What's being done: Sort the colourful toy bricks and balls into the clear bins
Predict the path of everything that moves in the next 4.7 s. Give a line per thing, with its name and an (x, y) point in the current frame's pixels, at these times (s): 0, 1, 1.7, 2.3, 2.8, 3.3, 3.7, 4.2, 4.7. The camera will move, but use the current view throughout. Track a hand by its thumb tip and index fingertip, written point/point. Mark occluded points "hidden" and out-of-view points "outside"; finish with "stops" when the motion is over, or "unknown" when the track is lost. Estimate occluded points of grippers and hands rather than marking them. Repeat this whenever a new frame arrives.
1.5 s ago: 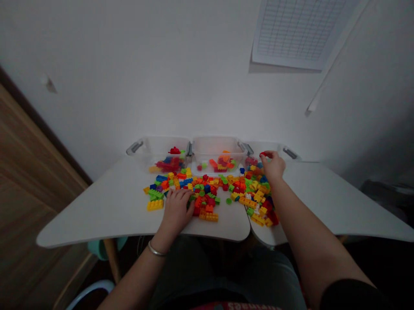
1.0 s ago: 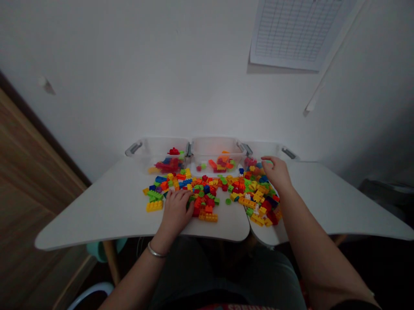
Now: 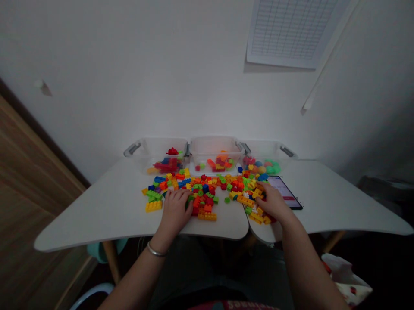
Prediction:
long yellow brick: (245, 201) (239, 184) (226, 192) (223, 192) (181, 153) (167, 150) (173, 152) stops
left hand: (191, 201)/(193, 195) (192, 199)/(193, 193) (215, 206)/(217, 190) (214, 201)/(216, 190) (180, 163)/(180, 161) (160, 151)/(172, 157) (174, 159)/(177, 160) (181, 198)/(184, 194) (182, 199)/(187, 194)
right hand: (257, 197)/(255, 183) (246, 184)/(239, 185) (235, 189)/(228, 189) (235, 191)/(226, 191) (228, 195)/(223, 195) stops

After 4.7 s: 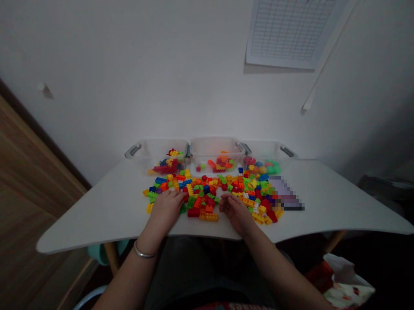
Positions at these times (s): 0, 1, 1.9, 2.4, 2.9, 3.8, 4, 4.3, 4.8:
small orange brick: hidden (219, 202) (230, 180) (225, 146) (214, 155) hidden hidden hidden hidden
left hand: (183, 200)/(188, 195) (219, 204)/(224, 195) (193, 200)/(190, 191) stops
right hand: (228, 198)/(223, 198) (220, 205)/(219, 200) (230, 181)/(231, 178) (224, 149)/(223, 144) (209, 153)/(214, 157) (214, 195)/(210, 189) (211, 196)/(207, 188) (208, 198)/(203, 189) (218, 192)/(211, 182)

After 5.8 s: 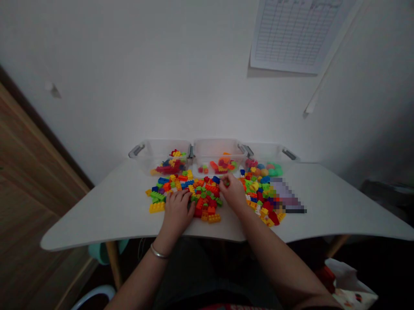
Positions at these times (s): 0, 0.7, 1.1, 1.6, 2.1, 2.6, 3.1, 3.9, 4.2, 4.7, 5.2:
dark blue brick: (216, 180) (215, 152) (216, 164) (211, 170) stops
small red brick: hidden (206, 179) (206, 179) (206, 179) (208, 180) (210, 181) (211, 181) (210, 180) (210, 176) (226, 151) (221, 161)
right hand: (222, 181)/(221, 180) (220, 153)/(218, 150) (217, 153)/(219, 157) (216, 155)/(213, 152) (211, 184)/(201, 179) (211, 183)/(207, 181) (212, 183)/(209, 181) (211, 183)/(210, 182) (210, 178)/(208, 175) (229, 153)/(223, 151) (225, 157)/(219, 155)

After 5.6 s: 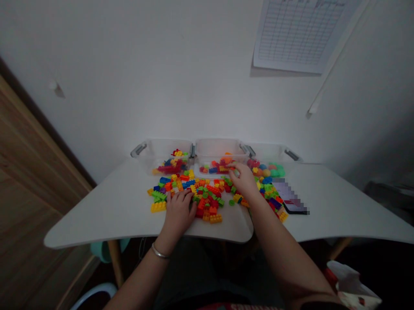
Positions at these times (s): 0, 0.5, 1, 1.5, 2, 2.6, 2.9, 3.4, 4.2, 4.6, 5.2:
lime green brick: hidden (233, 189) (233, 189) (230, 187) (243, 149) hidden hidden hidden hidden hidden hidden
small rounded green brick: (231, 202) (231, 202) (231, 202) (231, 202) (231, 202) (231, 202) (231, 202) (230, 201) (229, 199) (222, 196) (221, 196)
left hand: (194, 202)/(195, 195) (194, 202)/(194, 195) (194, 202)/(195, 195) (194, 202)/(195, 195) (194, 202)/(194, 195) (194, 202)/(195, 195) (194, 202)/(195, 195) (195, 202)/(194, 194) (195, 201)/(195, 194) (196, 200)/(195, 192) (221, 201)/(220, 198)
right hand: (231, 171)/(226, 167) (233, 192)/(234, 185) (234, 191)/(233, 187) (229, 190)/(229, 183) (237, 149)/(238, 147) (231, 151)/(231, 155) (232, 150)/(229, 152) (230, 195)/(226, 189) (231, 201)/(226, 196) (221, 199)/(219, 193) (224, 201)/(219, 193)

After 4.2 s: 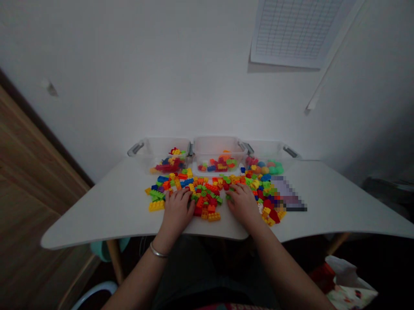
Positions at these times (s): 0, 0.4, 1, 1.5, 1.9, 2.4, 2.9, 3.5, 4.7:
small rounded green brick: (228, 197) (220, 194) (219, 194) (211, 184) (167, 152) (169, 155) hidden hidden hidden
small green brick: hidden hidden hidden hidden hidden hidden hidden (205, 190) (193, 172)
left hand: (193, 200)/(193, 193) (194, 199)/(193, 191) (219, 199)/(218, 196) (210, 186)/(210, 186) (168, 155)/(167, 152) (170, 157)/(171, 153) (173, 163)/(173, 151) (202, 194)/(207, 190) (194, 176)/(196, 170)
right hand: (230, 199)/(225, 194) (220, 197)/(217, 191) (222, 199)/(217, 191) (223, 198)/(219, 192) (223, 199)/(217, 198) stops

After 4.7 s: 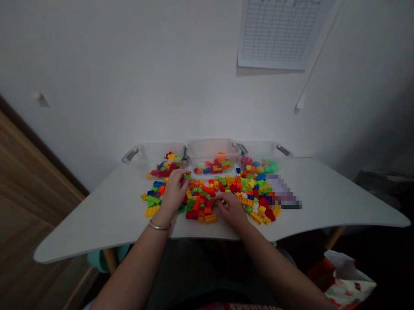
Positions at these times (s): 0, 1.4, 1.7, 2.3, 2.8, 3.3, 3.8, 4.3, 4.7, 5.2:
left hand: (189, 180)/(191, 174) (161, 160)/(162, 155) (179, 174)/(183, 170) (204, 220)/(204, 203) (199, 213)/(200, 203) (202, 210)/(203, 203) (202, 208)/(204, 200) (205, 206)/(207, 203) (206, 208)/(208, 205) (190, 173)/(187, 172)
right hand: (218, 201)/(213, 201) (216, 203)/(211, 201) (208, 213)/(203, 207) (216, 204)/(211, 201) (209, 213)/(202, 203) (212, 209)/(204, 202) (212, 208)/(206, 203) (212, 208)/(208, 204) (214, 208)/(209, 206) (215, 206)/(211, 196)

